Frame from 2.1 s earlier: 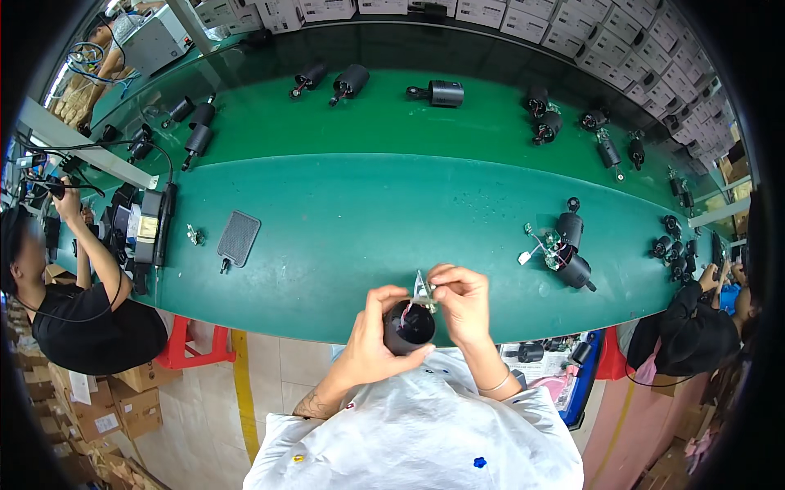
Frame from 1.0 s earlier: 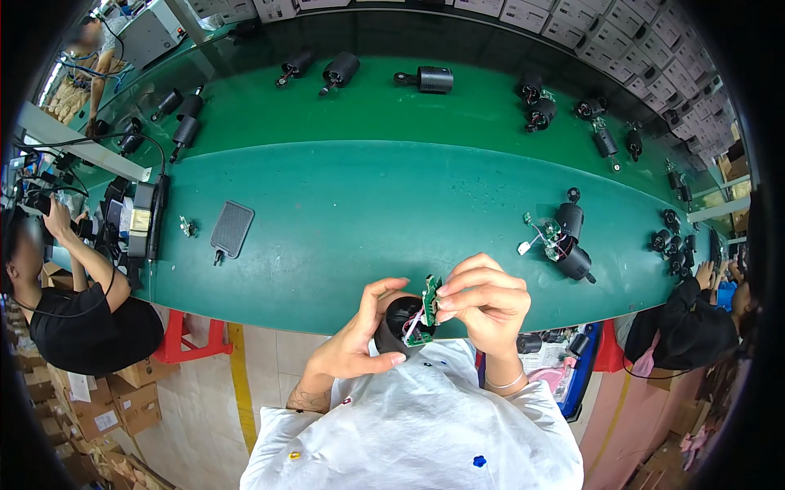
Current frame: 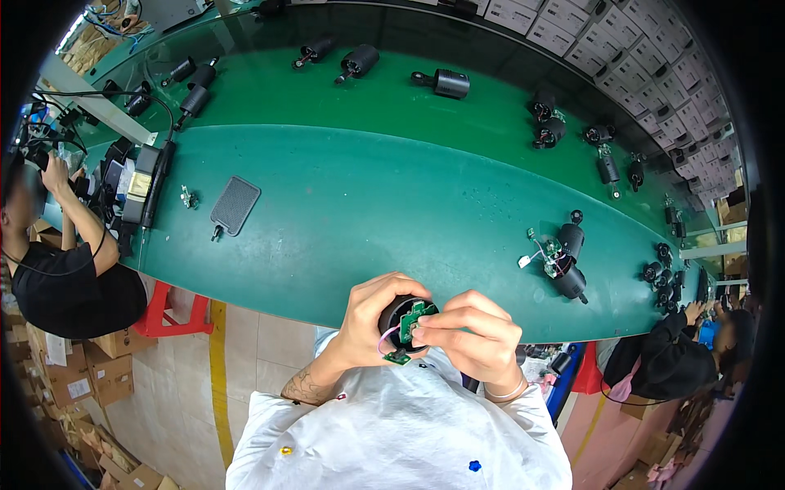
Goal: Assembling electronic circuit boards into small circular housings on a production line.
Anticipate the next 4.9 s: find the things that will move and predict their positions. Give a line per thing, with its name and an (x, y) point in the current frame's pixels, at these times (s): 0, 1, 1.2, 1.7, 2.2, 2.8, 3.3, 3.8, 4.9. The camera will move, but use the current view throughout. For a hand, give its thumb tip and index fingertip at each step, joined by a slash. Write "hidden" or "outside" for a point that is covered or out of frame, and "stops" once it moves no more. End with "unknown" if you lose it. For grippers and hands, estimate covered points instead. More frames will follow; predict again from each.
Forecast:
black cylindrical housing with wired circuit board: (406, 323) (404, 319) (403, 320) (403, 313) (397, 305) (396, 298) (413, 318) stops
left hand: (430, 338)/(427, 298) (425, 334)/(423, 274) (425, 332)/(414, 252) (422, 326)/(414, 246) (429, 325)/(392, 243) (424, 309)/(388, 242) (433, 332)/(421, 261) (436, 343)/(428, 278) (432, 317)/(417, 292)
right hand: (426, 337)/(418, 336) (410, 322)/(408, 306) (400, 327)/(397, 298) (401, 326)/(397, 294) (413, 345)/(414, 328) (396, 335)/(403, 325) (415, 323)/(428, 318) (409, 334)/(416, 330) (405, 326)/(413, 320)

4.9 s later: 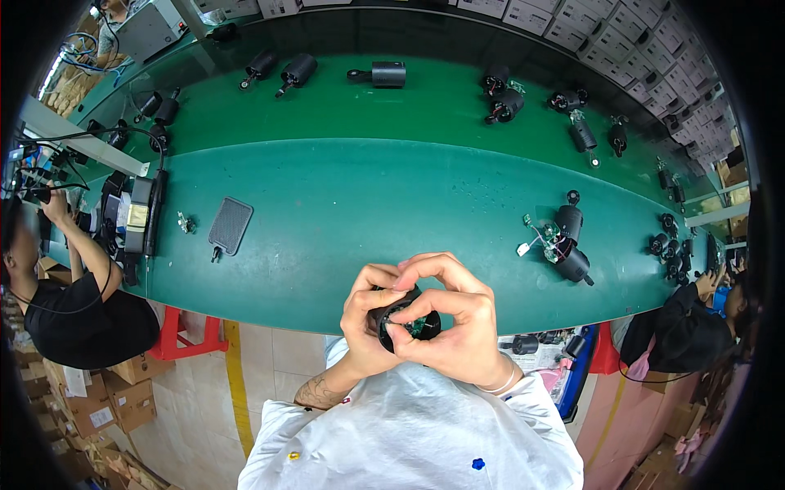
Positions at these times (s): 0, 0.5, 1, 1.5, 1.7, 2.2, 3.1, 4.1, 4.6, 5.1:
black cylindrical housing with wired circuit board: (406, 320) (420, 314) (427, 315) (419, 307) (420, 305) (421, 300) (371, 198) (356, 67) stops
black cylindrical housing with wired circuit board: (507, 107) (507, 107) (507, 107) (507, 107) (507, 107) (507, 107) (507, 107) (507, 107) (507, 95) (535, 130)
left hand: (425, 318)/(405, 295) (424, 310)/(402, 285) (421, 301)/(397, 286) (421, 300)/(398, 276) (425, 306)/(395, 275) (421, 302)/(390, 272) (384, 201)/(376, 172) (459, 126)/(451, 88) (500, 120)/(493, 88) (491, 134)/(486, 119)
right hand: (395, 330)/(402, 324) (389, 327)/(397, 319) (387, 323)/(404, 278) (385, 315)/(407, 253) (388, 319)/(405, 249) (399, 314)/(440, 240) (595, 487)/outside unknown

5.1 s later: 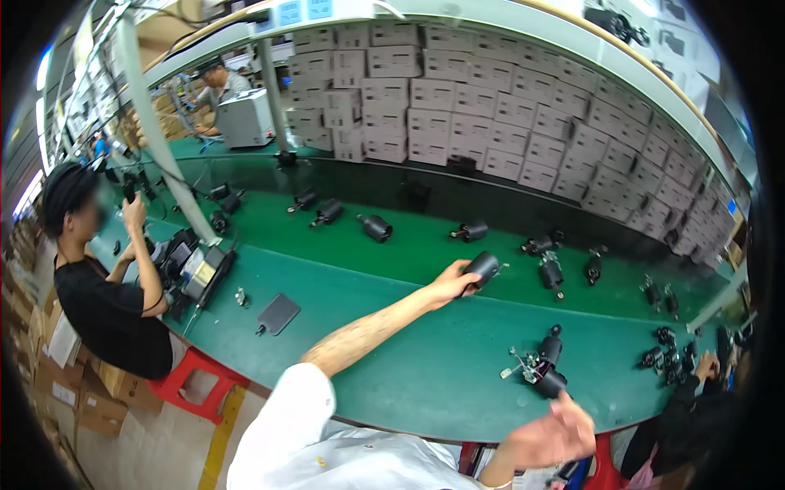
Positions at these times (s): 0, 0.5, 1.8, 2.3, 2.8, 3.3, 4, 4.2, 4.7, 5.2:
black cylindrical housing with wired circuit board: (482, 269) (423, 379) (406, 406) (408, 396) (404, 386) (395, 387) (394, 386) (395, 383) stops
left hand: (473, 278)/(473, 266) (425, 423)/(448, 381) (417, 450)/(434, 409) (421, 438)/(430, 394) (422, 423)/(423, 357) (417, 425)/(413, 345) (414, 418)/(421, 371) (416, 417)/(422, 375) (417, 422)/(411, 383) (412, 426)/(398, 399)
right hand: (559, 438)/(578, 423) (458, 374)/(457, 350) (420, 383)/(419, 392) (449, 381)/(453, 369) (431, 394)/(432, 392) (419, 409)/(409, 408) (416, 407)/(407, 400) (417, 401)/(409, 395) stops

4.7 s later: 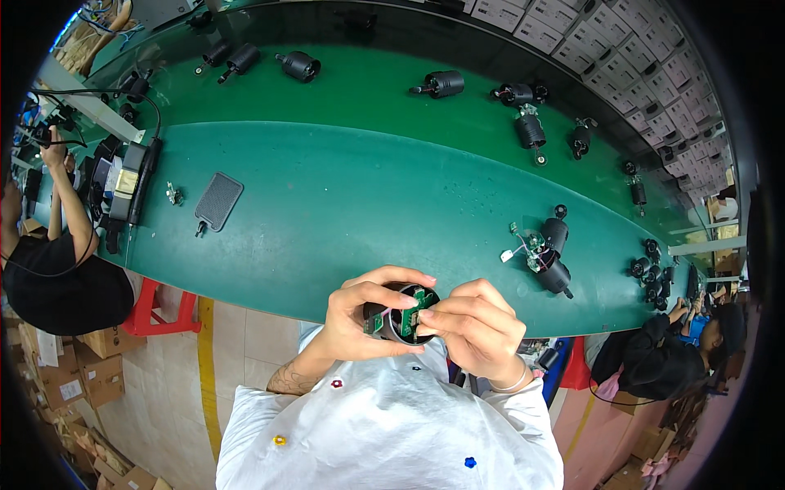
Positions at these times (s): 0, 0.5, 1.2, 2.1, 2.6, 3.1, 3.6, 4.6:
black cylindrical housing with wired circuit board: (402, 312) (399, 312) (391, 317) (383, 316) (378, 313) (384, 313) (381, 302) (385, 311)
left hand: (421, 349)/(416, 305) (414, 353)/(399, 329) (418, 349)/(407, 289) (408, 343)/(410, 289) (401, 329)/(395, 265) (411, 341)/(385, 240) (405, 325)/(374, 233) (417, 333)/(379, 248)
right hand: (427, 321)/(422, 317) (420, 321)/(416, 319) (419, 326)/(411, 322) (403, 316)/(397, 318) (390, 320)/(387, 311) (386, 322)/(384, 287) (387, 309)/(379, 274) (388, 329)/(368, 274)

